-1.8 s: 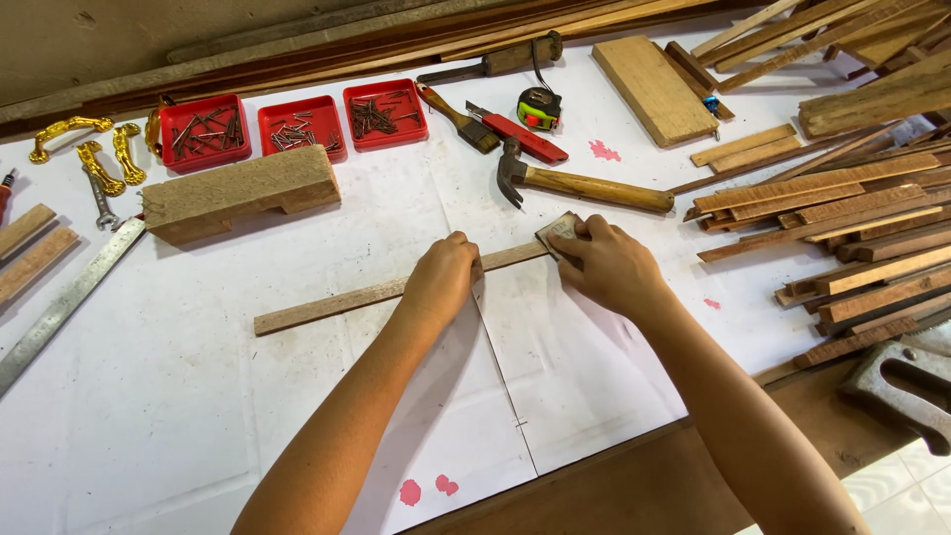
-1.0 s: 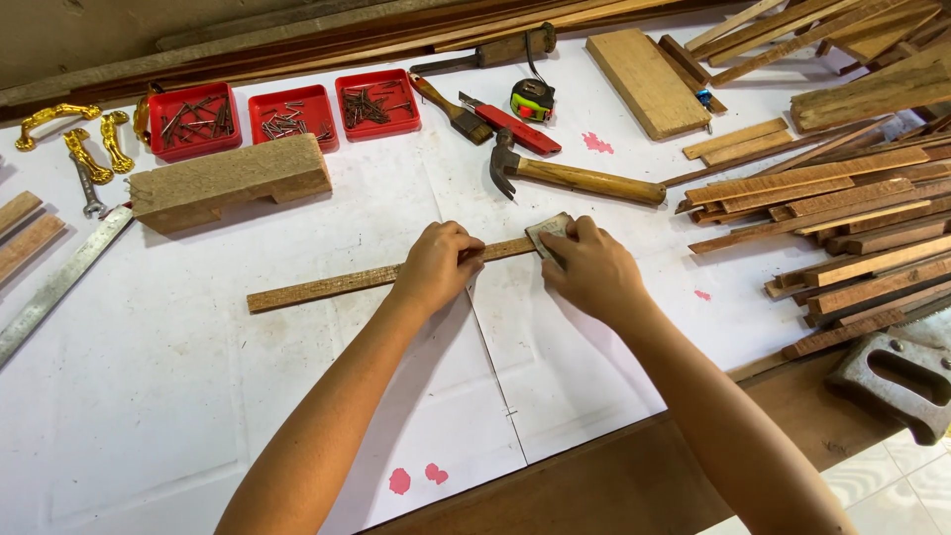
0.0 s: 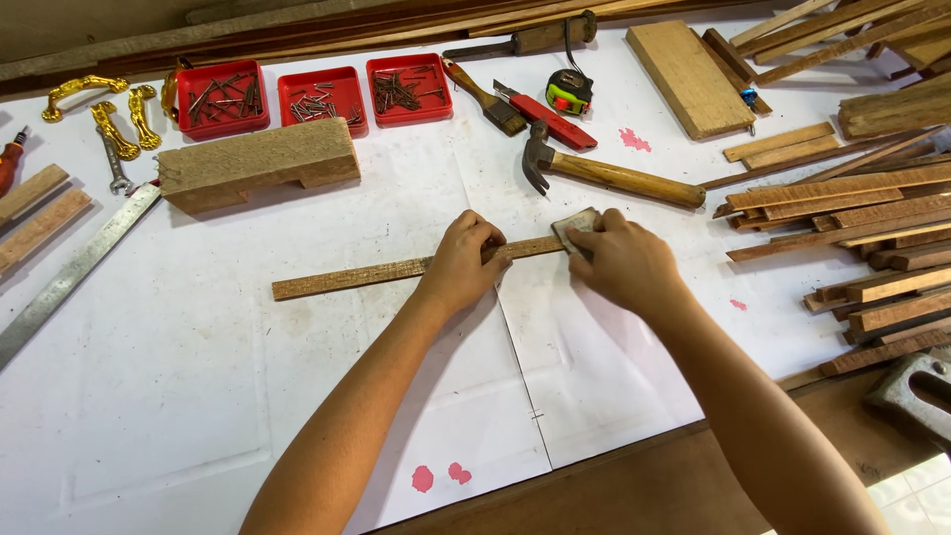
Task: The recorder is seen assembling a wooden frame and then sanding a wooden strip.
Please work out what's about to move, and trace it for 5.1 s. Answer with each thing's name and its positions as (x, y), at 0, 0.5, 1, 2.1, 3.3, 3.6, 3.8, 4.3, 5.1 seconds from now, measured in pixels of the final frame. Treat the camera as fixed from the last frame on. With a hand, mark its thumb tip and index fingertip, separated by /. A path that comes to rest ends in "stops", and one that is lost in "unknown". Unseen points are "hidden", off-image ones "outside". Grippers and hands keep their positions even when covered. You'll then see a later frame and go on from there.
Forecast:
folded dark brown sandpaper: (580, 233) (548, 239) (525, 243) (462, 261) (343, 284) (351, 288) (292, 297) (296, 290) (274, 288)
left hand: (512, 259)/(501, 247) (511, 260)/(499, 252) (499, 266)/(496, 249) (426, 278)/(419, 251) (298, 299)/(297, 290) (277, 308)/(289, 292) (280, 310)/(276, 297) stops
right hand: (574, 258)/(569, 235) (546, 265)/(539, 242) (519, 270)/(514, 245) (465, 295)/(453, 269) (360, 315)/(337, 291) (371, 315)/(347, 296) (316, 323)/(290, 306) (320, 317)/(295, 300) (294, 316)/(269, 301)

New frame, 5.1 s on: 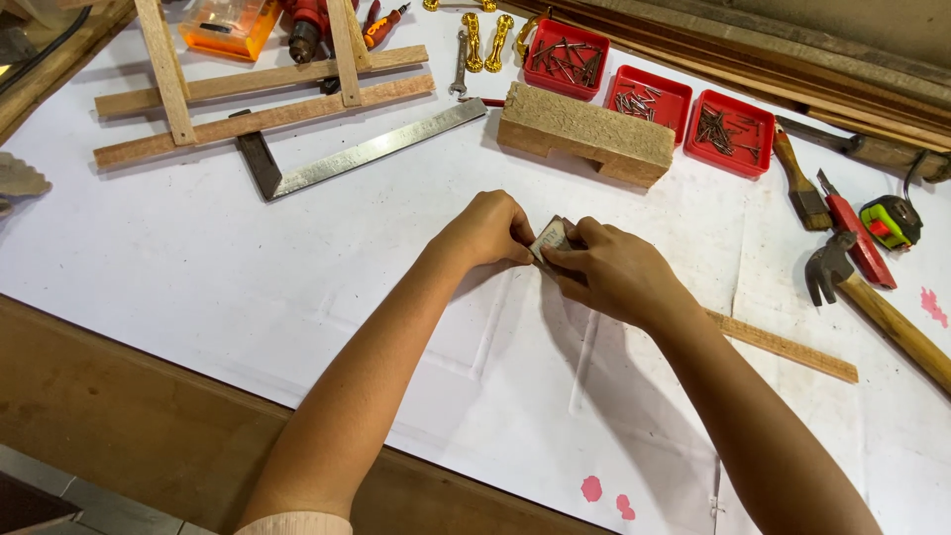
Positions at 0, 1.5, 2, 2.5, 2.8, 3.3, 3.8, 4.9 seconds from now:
thin flat wooden strip: (687, 311) (685, 313) (669, 305) (655, 301) (652, 293) (644, 299) (651, 301) (659, 311)
folded dark brown sandpaper: (556, 247) (654, 284) (755, 333) (759, 340) (853, 376) (809, 362) (792, 352) (851, 421)
left hand: (525, 263)/(526, 245) (616, 285)/(586, 265) (609, 284)/(587, 268) (723, 341)/(731, 317) (742, 345)/(732, 320) (746, 348)/(739, 324) (744, 347)/(738, 325) (791, 389)/(837, 369)
right hand: (558, 280)/(543, 255) (656, 321)/(640, 291) (757, 372)/(741, 337) (754, 373)/(741, 342) (851, 414)/(834, 377) (805, 400)/(789, 361) (787, 387)/(775, 351) (843, 442)/(835, 393)

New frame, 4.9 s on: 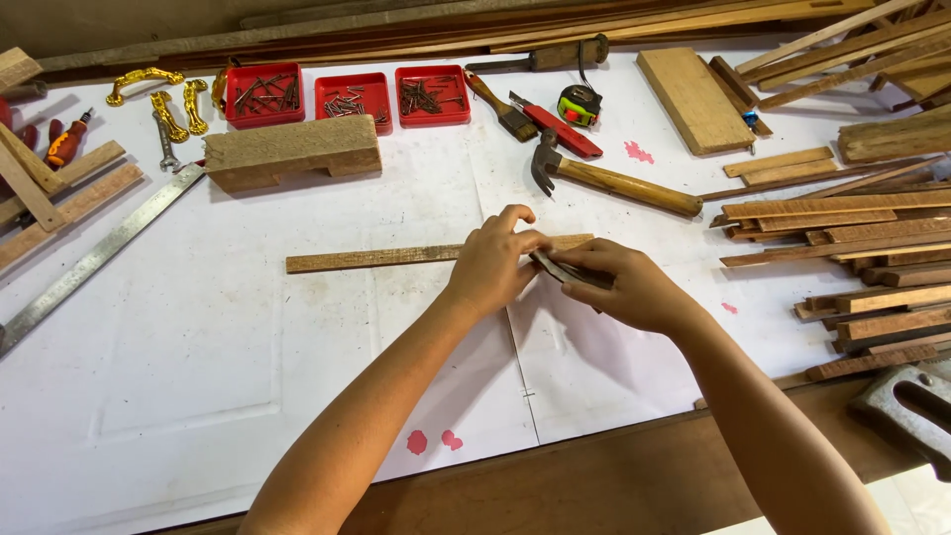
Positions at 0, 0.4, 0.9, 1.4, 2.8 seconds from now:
folded dark brown sandpaper: (571, 270) (591, 210) (666, 132) (657, 145) (666, 148)
left hand: (532, 270)/(546, 238) (559, 203)/(552, 194) (641, 115)/(645, 90) (626, 130)/(631, 116) (772, 204)/(778, 190)
right hand: (567, 289)/(554, 256) (603, 230)/(602, 212) (682, 135)/(688, 135) (668, 142)/(674, 136) (841, 217)/(840, 199)

